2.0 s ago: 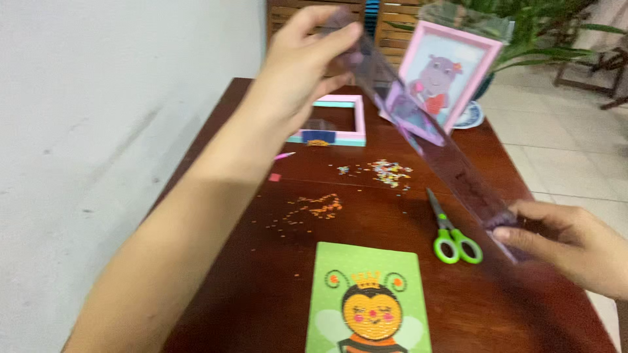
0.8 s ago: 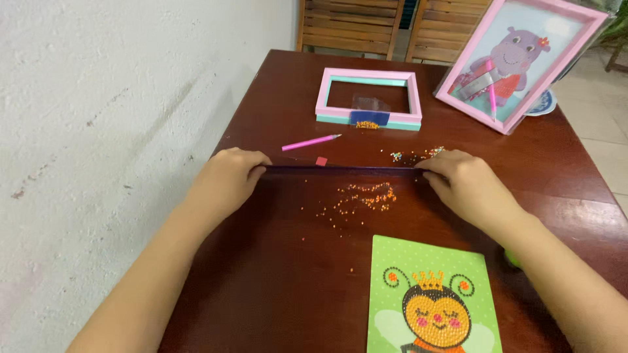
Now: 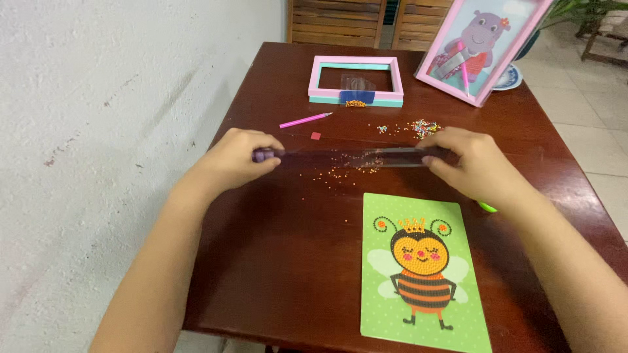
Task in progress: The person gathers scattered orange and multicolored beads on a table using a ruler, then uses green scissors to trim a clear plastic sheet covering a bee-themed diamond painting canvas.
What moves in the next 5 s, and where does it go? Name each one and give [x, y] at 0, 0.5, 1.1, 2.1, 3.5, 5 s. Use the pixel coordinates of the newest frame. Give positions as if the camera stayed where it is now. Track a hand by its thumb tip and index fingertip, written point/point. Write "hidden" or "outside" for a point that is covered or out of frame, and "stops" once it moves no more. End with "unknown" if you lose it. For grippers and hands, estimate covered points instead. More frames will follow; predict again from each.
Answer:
translucent purple ruler: [351, 157] [366, 177] [326, 225] [338, 183] [266, 181] [364, 193]
green bee diamond painting canvas: [420, 265] [420, 265] [440, 282] [433, 277] stops
left hand: [276, 161]/[280, 154] [371, 306]/[357, 269] [399, 340]/[377, 321] [283, 191]/[290, 186] [251, 244]/[241, 252] [342, 230]/[342, 235]
right hand: [429, 160]/[420, 149] [447, 172]/[446, 163] [407, 196]/[406, 194] [406, 178]/[403, 174] [430, 155]/[452, 106] [401, 161]/[396, 136]

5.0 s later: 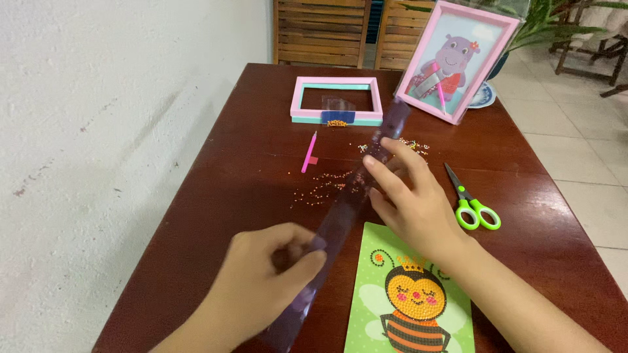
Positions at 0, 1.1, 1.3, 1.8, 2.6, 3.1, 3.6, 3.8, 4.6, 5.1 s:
translucent purple ruler: [341, 218] [436, 80] [406, 93] [404, 82] [393, 93] [408, 91] [382, 101] [399, 97] [411, 89] [367, 86]
pink applicator pen: [309, 152] [297, 137] [289, 137] [278, 140] stops
left hand: [319, 256]/[319, 261] [296, 152]/[302, 148] [293, 143]/[294, 140] [268, 144]/[258, 141] [264, 141]/[258, 146] [264, 143]/[258, 149] [264, 143]/[258, 148] [264, 142]/[258, 148] [311, 139]/[309, 138] [339, 176]/[332, 171]
right hand: [377, 184]/[369, 161] [388, 111]/[394, 92] [353, 126]/[369, 103] [361, 119]/[371, 101] [359, 123]/[367, 103] [374, 119]/[382, 100] [350, 130]/[358, 110] [369, 124]/[376, 105] [379, 112]/[384, 94] [357, 134]/[353, 120]

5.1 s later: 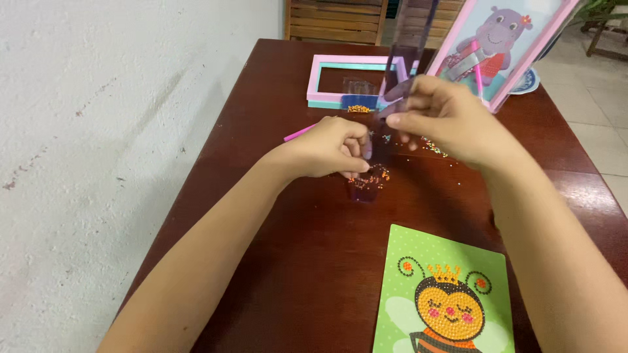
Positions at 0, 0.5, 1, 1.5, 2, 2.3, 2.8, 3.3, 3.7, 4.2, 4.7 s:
translucent purple ruler: [404, 64] [405, 60] [431, 75] [451, 75] [454, 75] [452, 65] [448, 58] [447, 79] [460, 84] [478, 79] [479, 77]
left hand: [364, 169]/[357, 163] [361, 149]/[366, 140] [355, 168]/[360, 136] [377, 170]/[391, 148] [346, 157]/[369, 142] [366, 163]/[387, 144] [353, 141]/[366, 127] [357, 169]/[365, 144] [373, 175]/[378, 148] [376, 148]/[386, 131] [347, 128]/[353, 126]
right hand: [389, 122]/[385, 105] [393, 107]/[393, 89] [385, 118]/[412, 88] [411, 112]/[431, 86] [388, 120]/[414, 100] [401, 113]/[423, 91] [377, 106]/[410, 81] [391, 121]/[413, 91] [410, 125]/[426, 95] [435, 117]/[450, 89] [435, 117]/[454, 86]

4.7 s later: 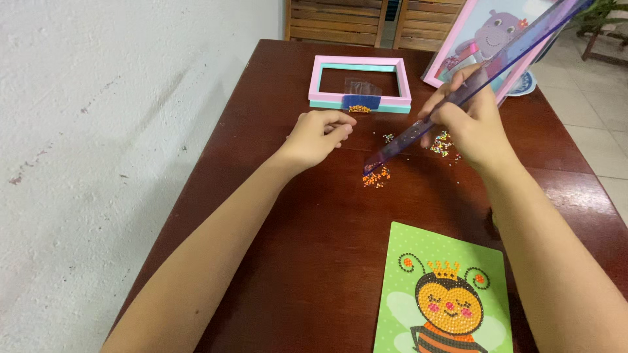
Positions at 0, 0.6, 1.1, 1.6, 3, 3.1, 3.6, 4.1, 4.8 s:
translucent purple ruler: [479, 78] [461, 53] [435, 44] [430, 51] [408, 61] [415, 56] [446, 59] [425, 69] [428, 65]
left hand: [349, 127]/[355, 125] [378, 143]/[386, 139] [366, 137]/[367, 124] [358, 149]/[366, 148] [358, 147]/[364, 147] [357, 146]/[365, 147] [358, 145]/[363, 146] stops
right hand: [437, 117]/[455, 87] [421, 77]/[455, 64] [386, 135]/[388, 133] [393, 142]/[393, 140] [375, 152]/[377, 152] [378, 144]/[379, 145] [402, 147]/[407, 152] [387, 156]/[393, 157] [385, 152]/[389, 154]

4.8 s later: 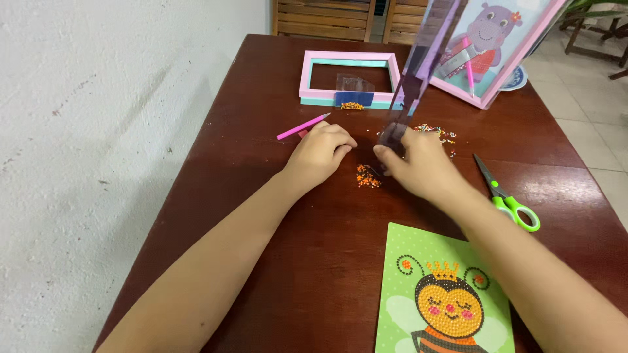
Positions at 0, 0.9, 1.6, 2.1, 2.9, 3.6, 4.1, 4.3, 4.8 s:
translucent purple ruler: [422, 59] [448, 63] [432, 68] [415, 65] [416, 63] [439, 68] [461, 65] [455, 66] [440, 69]
right hand: [379, 149]/[383, 152] [402, 169]/[398, 162] [386, 165]/[389, 162] [376, 164]/[380, 160] [369, 155]/[375, 158] [375, 136]/[383, 137] [393, 158]/[395, 137] [390, 159]/[388, 136] [391, 159]/[387, 135]

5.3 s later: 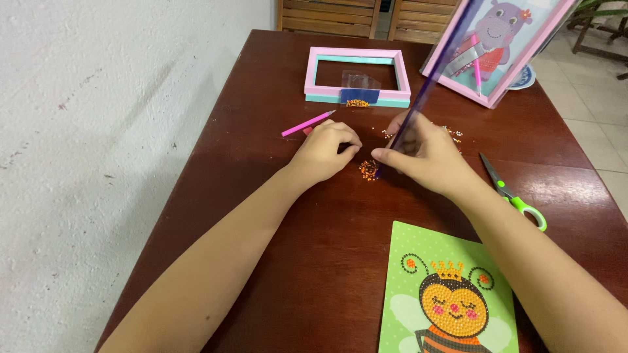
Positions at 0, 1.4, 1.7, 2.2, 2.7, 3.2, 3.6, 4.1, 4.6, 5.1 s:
translucent purple ruler: [435, 65] [420, 60] [433, 62] [444, 59] [531, 49] [578, 38] [544, 43] [497, 51] [494, 39] [485, 28]
left hand: [354, 148]/[359, 149] [354, 150]/[360, 149] [353, 146]/[359, 145] [353, 145]/[358, 145] [353, 144]/[359, 149] [354, 144]/[359, 151] [356, 149]/[358, 153] [357, 147]/[359, 153] [353, 138]/[357, 144] [345, 128]/[351, 135]
right hand: [381, 157]/[391, 134] [373, 144]/[378, 140] [375, 140]/[374, 125] [383, 133]/[387, 110] [470, 108]/[468, 98] [498, 126]/[496, 119] [483, 148]/[488, 150] [461, 142]/[464, 141] [455, 121]/[462, 122] [448, 104]/[456, 104]

